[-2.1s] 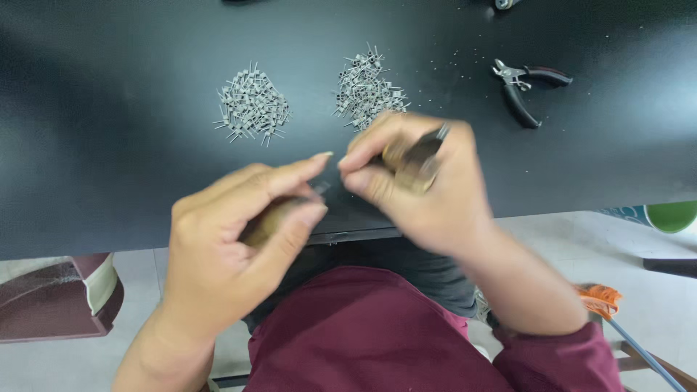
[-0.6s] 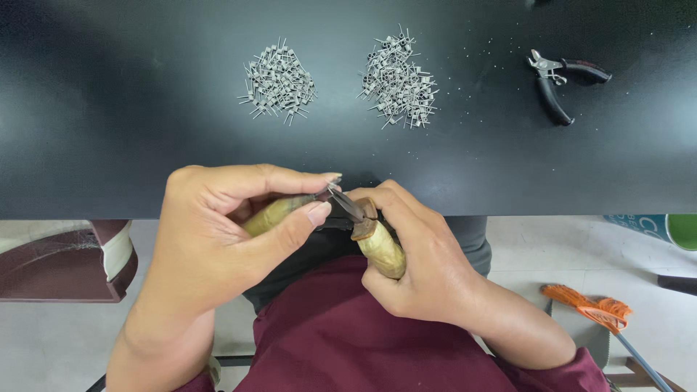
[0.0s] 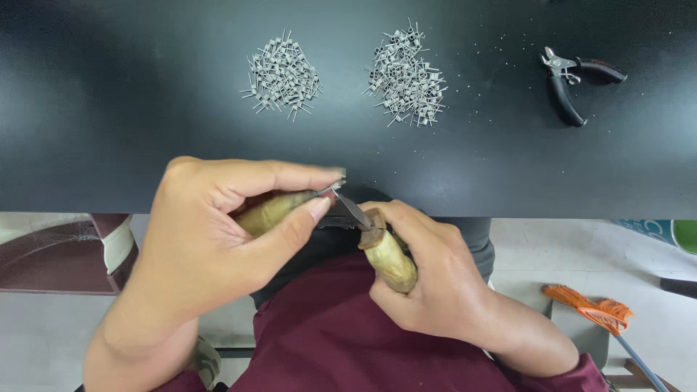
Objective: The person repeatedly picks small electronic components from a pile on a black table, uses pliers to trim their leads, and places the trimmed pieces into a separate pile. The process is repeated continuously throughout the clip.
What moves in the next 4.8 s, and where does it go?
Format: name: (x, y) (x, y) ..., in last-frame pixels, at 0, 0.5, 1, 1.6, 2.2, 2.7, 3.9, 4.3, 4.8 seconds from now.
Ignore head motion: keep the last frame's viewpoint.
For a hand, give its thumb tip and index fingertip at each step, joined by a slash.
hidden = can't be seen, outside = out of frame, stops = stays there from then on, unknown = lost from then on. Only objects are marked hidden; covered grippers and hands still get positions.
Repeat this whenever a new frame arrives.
flat-nose pliers with tape-wrapped handles: (379, 244) (379, 251) (385, 258) (415, 301) (415, 308) (425, 327) (377, 233) (370, 233) (374, 243)
small pick tool with tape-wrapped handle: (277, 210) (268, 225) (274, 237) hidden hidden (314, 315) (269, 191) (258, 195) (262, 211)
small grey two-lead component: (335, 186) (332, 209) (333, 220) (333, 274) (332, 340) (343, 367) (332, 167) (330, 174) (335, 192)
left hand: (325, 200)/(337, 184) (321, 214)/(339, 204) (324, 230)/(335, 215) (275, 277)/(293, 289) (333, 337)/(331, 324) (345, 369)/(343, 347) (322, 181)/(324, 165) (315, 187)/(324, 164) (320, 203)/(335, 183)
right hand: (387, 268)/(358, 218) (386, 280)/(352, 235) (394, 278)/(358, 247) (390, 295)/(391, 242) (403, 276)/(390, 253) (406, 305)/(392, 275) (380, 253)/(354, 207) (376, 254)/(345, 206) (377, 256)/(339, 208)

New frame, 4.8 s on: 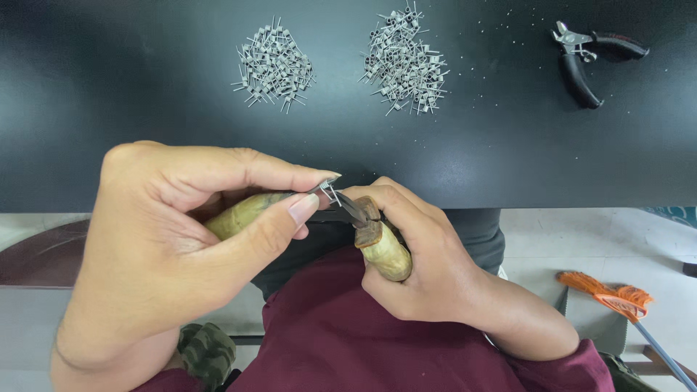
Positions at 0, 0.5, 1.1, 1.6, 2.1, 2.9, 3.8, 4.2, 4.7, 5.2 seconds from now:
flat-nose pliers with tape-wrapped handles: (375, 238) (377, 251) (376, 264) (395, 302) (392, 279) (371, 286) (412, 273) (519, 149) (524, 130) (523, 127)
small pick tool with tape-wrapped handle: (251, 211) (244, 218) (253, 233) (252, 253) (252, 275) (260, 271) (260, 223) hidden hidden hidden
small grey two-lead component: (328, 189) (332, 195) (333, 209) (337, 270) (337, 245) (339, 237) (337, 203) (316, 141) stops
left hand: (312, 201)/(327, 180) (317, 185)/(313, 189) (316, 202)/(314, 204) (314, 289)/(315, 252) (322, 254)/(321, 256) (322, 246)/(322, 249) (323, 209)/(317, 210) (311, 133)/(313, 130) (307, 134)/(309, 130) (264, 123)/(275, 106)
right hand: (378, 251)/(337, 204) (371, 272)/(335, 229) (373, 289)/(330, 244) (377, 315)/(349, 288) (394, 282)/(354, 231) (367, 301)/(336, 246) (394, 292)/(378, 230) (490, 159)/(527, 112) (498, 140)/(539, 95) (454, 171)/(432, 171)

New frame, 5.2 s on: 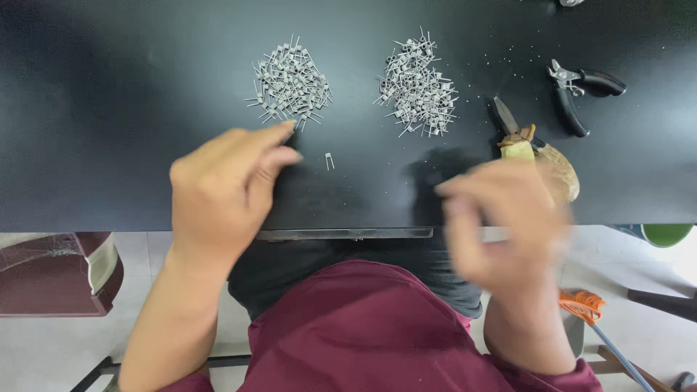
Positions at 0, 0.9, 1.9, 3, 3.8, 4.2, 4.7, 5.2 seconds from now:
flat-nose pliers with tape-wrapped handles: (524, 149) (524, 149) hidden (528, 164) (392, 263) (398, 278) (391, 267) (396, 265)
small pick tool with tape-wrapped handle: hidden (250, 136) (252, 125) (294, 230) (292, 253) (288, 265) (321, 224) (282, 252)
left hand: (279, 142)/(290, 125) (306, 115)/(271, 107) (252, 140)/(294, 130) (346, 204)/(349, 197) (348, 243)/(356, 224) (343, 253)/(355, 244) (330, 204)/(353, 192) (334, 241)/(349, 226)
right hand: (464, 192)/(443, 192) (450, 47)/(426, 34) (436, 135)/(442, 148) (508, 172)/(540, 147) (397, 282)/(365, 237) (402, 294)/(370, 241) (391, 290)/(360, 247) (403, 289)/(369, 257)

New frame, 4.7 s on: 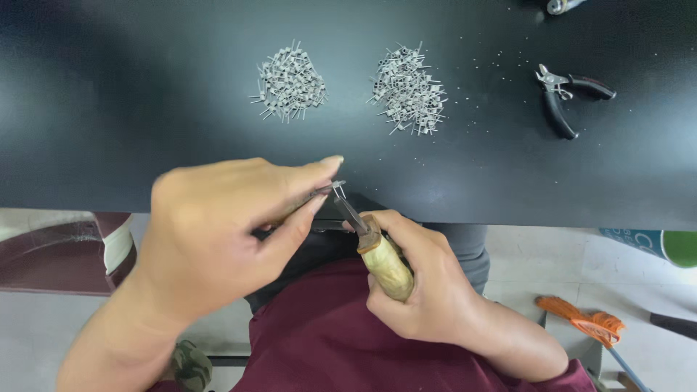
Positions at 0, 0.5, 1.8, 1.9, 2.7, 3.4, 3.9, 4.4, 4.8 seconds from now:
flat-nose pliers with tape-wrapped handles: (376, 250) (379, 249) (422, 269) (423, 267) (427, 279) (442, 300) (439, 322) (421, 215) (396, 209)
small pick tool with tape-wrapped handle: (305, 199) (270, 224) hidden hidden hidden (336, 285) (325, 293) (308, 146) (301, 163)
small grey two-lead component: (338, 188) (330, 206) (349, 267) (350, 264) (348, 289) (363, 331) (358, 217) (354, 128) (364, 139)
left hand: (315, 182)/(335, 170) (319, 218)/(333, 204) (340, 267)/(332, 262) (344, 259)/(334, 253) (348, 286)/(344, 266) (367, 334)/(356, 317) (361, 360)/(352, 344) (342, 145)/(349, 129) (354, 156)/(363, 135)
right hand: (377, 274)/(348, 232) (388, 274)/(356, 241) (403, 261)/(397, 227) (403, 261)/(400, 220) (430, 237)/(413, 228) (429, 271)/(419, 251) (415, 300)/(415, 282) (401, 239)/(398, 188) (407, 235)/(379, 179)

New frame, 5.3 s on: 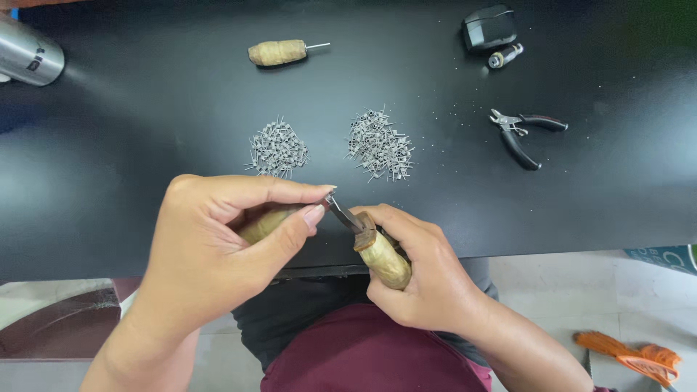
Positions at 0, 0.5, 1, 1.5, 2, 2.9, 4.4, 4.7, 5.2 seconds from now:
flat-nose pliers with tape-wrapped handles: (372, 245) (381, 247) (376, 249) (377, 248) (383, 250) (367, 253) (368, 271) (375, 283) (381, 296)
small pick tool with tape-wrapped handle: (269, 221) (268, 219) (265, 215) (264, 225) (279, 216) (270, 228) (265, 239) (266, 251) (268, 273)
small grey two-lead component: (331, 199) (324, 189) (333, 199) (324, 210) (330, 195) (330, 206) (330, 221) (332, 233) (336, 255)
left hand: (319, 212)/(328, 198) (319, 210)/(324, 189) (324, 193)/(327, 210) (321, 206)/(313, 234) (333, 217)/(331, 200) (318, 218)/(326, 203) (318, 220)/(318, 218) (322, 251)/(309, 231) (327, 257)/(324, 265)
right hand: (384, 270)/(345, 222) (385, 271)/(352, 220) (382, 274)/(350, 226) (393, 267)/(358, 211) (372, 274)/(351, 226) (376, 276)/(340, 231) (375, 302)/(328, 258) (385, 312)/(328, 276) (376, 302)/(355, 259)

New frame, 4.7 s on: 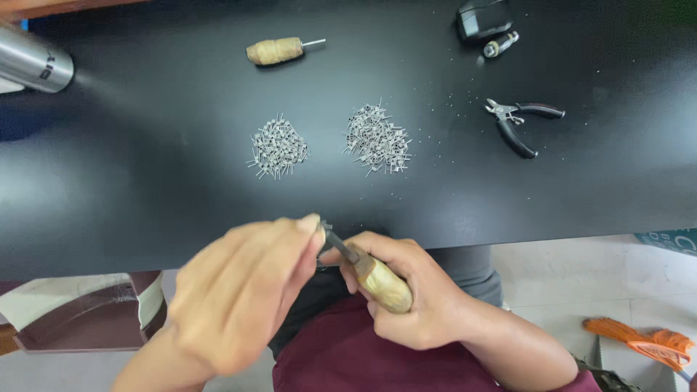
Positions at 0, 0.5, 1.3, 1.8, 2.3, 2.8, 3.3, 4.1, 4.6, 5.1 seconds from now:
flat-nose pliers with tape-wrapped handles: (371, 273) (379, 285) (369, 280) (371, 282) (377, 278) (424, 239) (464, 194) (462, 166) (402, 244) (320, 221)
small pick tool with tape-wrapped handle: (265, 245) (267, 265) (274, 260) (266, 253) (300, 248) (281, 258) (266, 279) hidden hidden (214, 219)
small grey two-lead component: (326, 226) (329, 247) (327, 239) (325, 240) (321, 237) (330, 247) (327, 271) (316, 215) (315, 214) hidden
left hand: (317, 243)/(305, 226) (322, 249)/(320, 257) (320, 245)/(314, 257) (320, 240)/(314, 258) (313, 222)/(312, 256) (333, 258)/(329, 255) (322, 270)/(330, 283) (302, 213)/(312, 209) (252, 190)/(276, 179) (229, 189)/(256, 190)
right hand: (382, 300)/(327, 267) (374, 291)/(353, 251) (381, 296)/(337, 246) (383, 304)/(344, 253) (392, 305)/(350, 256) (417, 268)/(398, 220) (445, 221)/(448, 175) (439, 175)/(471, 152) (392, 228)/(368, 220) (326, 221)/(311, 217)

